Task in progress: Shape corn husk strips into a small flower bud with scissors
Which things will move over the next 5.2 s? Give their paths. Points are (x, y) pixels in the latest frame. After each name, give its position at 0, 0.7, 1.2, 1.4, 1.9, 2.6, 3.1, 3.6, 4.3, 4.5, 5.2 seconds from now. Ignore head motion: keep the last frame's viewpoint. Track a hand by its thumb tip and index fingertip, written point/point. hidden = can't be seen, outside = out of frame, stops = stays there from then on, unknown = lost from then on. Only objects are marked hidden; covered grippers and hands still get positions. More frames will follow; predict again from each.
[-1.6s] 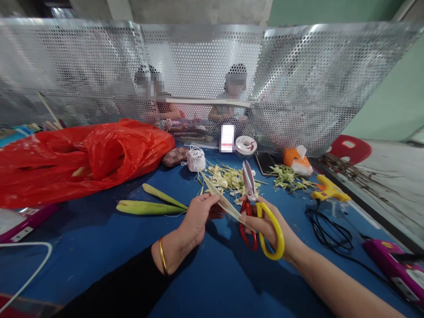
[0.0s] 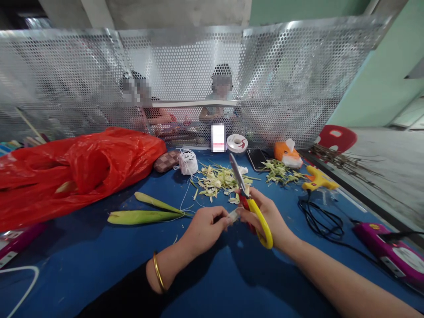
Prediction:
red and yellow scissors: (247, 198) (249, 195) (244, 214) (240, 216) (241, 211) (235, 229) stops
pale corn husk strip: (233, 216) (221, 198) (209, 193) (212, 191) (207, 193) (225, 181) (221, 182) (219, 174) (211, 157) (198, 170) (212, 167)
left hand: (231, 219)/(230, 229) (217, 201)/(218, 212) (206, 192)/(208, 200) (209, 194)/(212, 201) (208, 189)/(207, 202) (224, 180)/(220, 184) (223, 177)/(221, 183) (213, 163)/(204, 179) (219, 164)/(220, 174) (219, 169)/(217, 176) (219, 176)/(213, 168)
right hand: (236, 212)/(237, 196) (239, 203)/(239, 193) (231, 229)/(241, 222) (230, 228)/(242, 224) (234, 216)/(236, 212) (230, 187)/(231, 181) (221, 183)/(230, 188) (230, 167)/(234, 173) (227, 161)/(230, 168) (218, 176)/(221, 184) (220, 174)/(225, 183)

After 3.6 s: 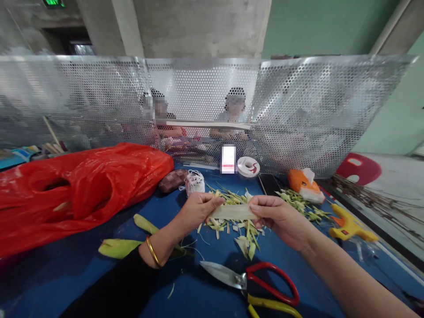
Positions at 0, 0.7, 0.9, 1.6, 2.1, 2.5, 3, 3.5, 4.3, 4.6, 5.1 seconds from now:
pale corn husk strip: (233, 212) (225, 190) (209, 203) (225, 200) (228, 199) (226, 197) (227, 197) (228, 196) (229, 199) stops
left hand: (227, 198)/(215, 215) (234, 201)/(234, 211) (233, 206)/(230, 213) (232, 212)/(225, 199) (234, 214)/(235, 209) (235, 216)/(234, 202) (238, 214)/(236, 202) (237, 217)/(238, 201) (239, 213)/(237, 202) (240, 215)/(237, 204) (240, 215)/(238, 206)
right hand: (248, 208)/(252, 213) (244, 199)/(246, 205) (232, 215)/(235, 224) (235, 213)/(240, 224) (233, 214)/(236, 216) (233, 223)/(230, 212) (236, 217)/(238, 219) (237, 214)/(240, 218) (237, 215)/(244, 211) (242, 216)/(239, 216) (243, 217)/(237, 220)

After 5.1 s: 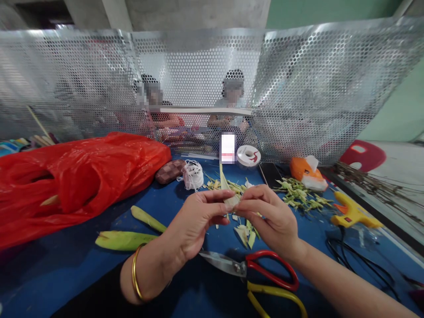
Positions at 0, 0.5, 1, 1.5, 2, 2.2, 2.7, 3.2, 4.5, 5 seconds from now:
right hand: (242, 208)/(235, 211) (243, 209)/(237, 214) (238, 206)/(241, 212) (241, 208)/(246, 196) (241, 203)/(243, 202) (241, 206)/(239, 208) (244, 207)/(236, 205) (242, 201)/(241, 207) (242, 202)/(246, 208) (242, 205)/(238, 210)

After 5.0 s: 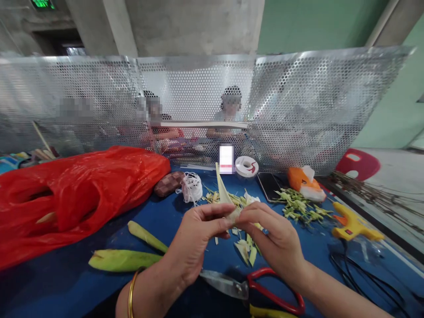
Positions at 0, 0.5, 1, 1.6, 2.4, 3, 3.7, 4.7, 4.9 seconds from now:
pale corn husk strip: (226, 200) (227, 198) (227, 203) (232, 212) (224, 203) (247, 235) (228, 203) (241, 204) (241, 203)
left hand: (238, 220)/(236, 208) (238, 224)/(240, 210) (239, 225)/(241, 211) (237, 217)/(237, 206) (239, 222)/(243, 210) (239, 221)/(237, 217) (238, 220)/(236, 219) (240, 220)/(239, 218) (243, 222)/(241, 220)
right hand: (241, 221)/(237, 226) (240, 218)/(242, 224) (239, 216)/(245, 210) (242, 218)/(237, 215) (240, 218)/(244, 221) (236, 218)/(243, 206) (243, 218)/(235, 225) (242, 216)/(243, 219) (241, 215)/(241, 220)

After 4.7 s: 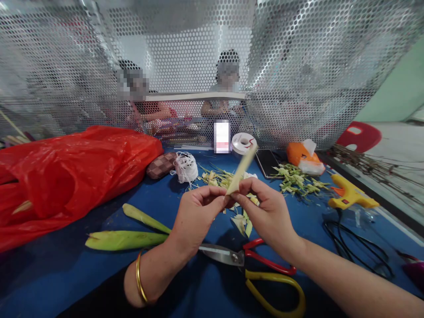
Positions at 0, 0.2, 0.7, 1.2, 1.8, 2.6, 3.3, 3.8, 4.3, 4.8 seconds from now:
pale corn husk strip: (235, 181) (235, 179) (228, 179) (227, 184) (232, 181) (232, 182) (226, 181) (224, 186) (233, 181) (225, 179)
left hand: (234, 197)/(233, 195) (237, 199)/(235, 197) (229, 192)/(227, 196) (230, 198)/(227, 196) (232, 198)/(228, 199) (232, 197)/(229, 195) (229, 196)/(220, 188) (229, 196)/(222, 194) (232, 196)/(229, 197) (228, 193)/(223, 195)
right hand: (236, 193)/(237, 196) (236, 192)/(236, 197) (233, 195)/(231, 195) (232, 196)/(231, 200) (233, 193)/(233, 202) (231, 192)/(234, 203) (228, 198)/(230, 199) (231, 197)/(232, 201) (234, 191)/(236, 202) (232, 193)/(230, 195)

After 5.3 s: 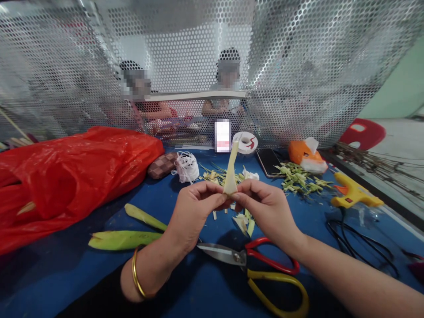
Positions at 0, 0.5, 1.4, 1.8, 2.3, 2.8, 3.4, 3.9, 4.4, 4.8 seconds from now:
pale corn husk strip: (231, 179) (233, 180) (233, 199) (232, 182) (235, 181) (229, 181) (232, 182) (228, 186) (237, 188) (237, 182)
right hand: (232, 195)/(234, 199) (235, 192)/(243, 204) (235, 194)/(231, 199) (234, 195)/(235, 207) (233, 193)/(232, 202) (234, 196)/(232, 202) (235, 194)/(246, 209) (230, 198)/(231, 199) (232, 194)/(237, 203) (233, 193)/(239, 202)

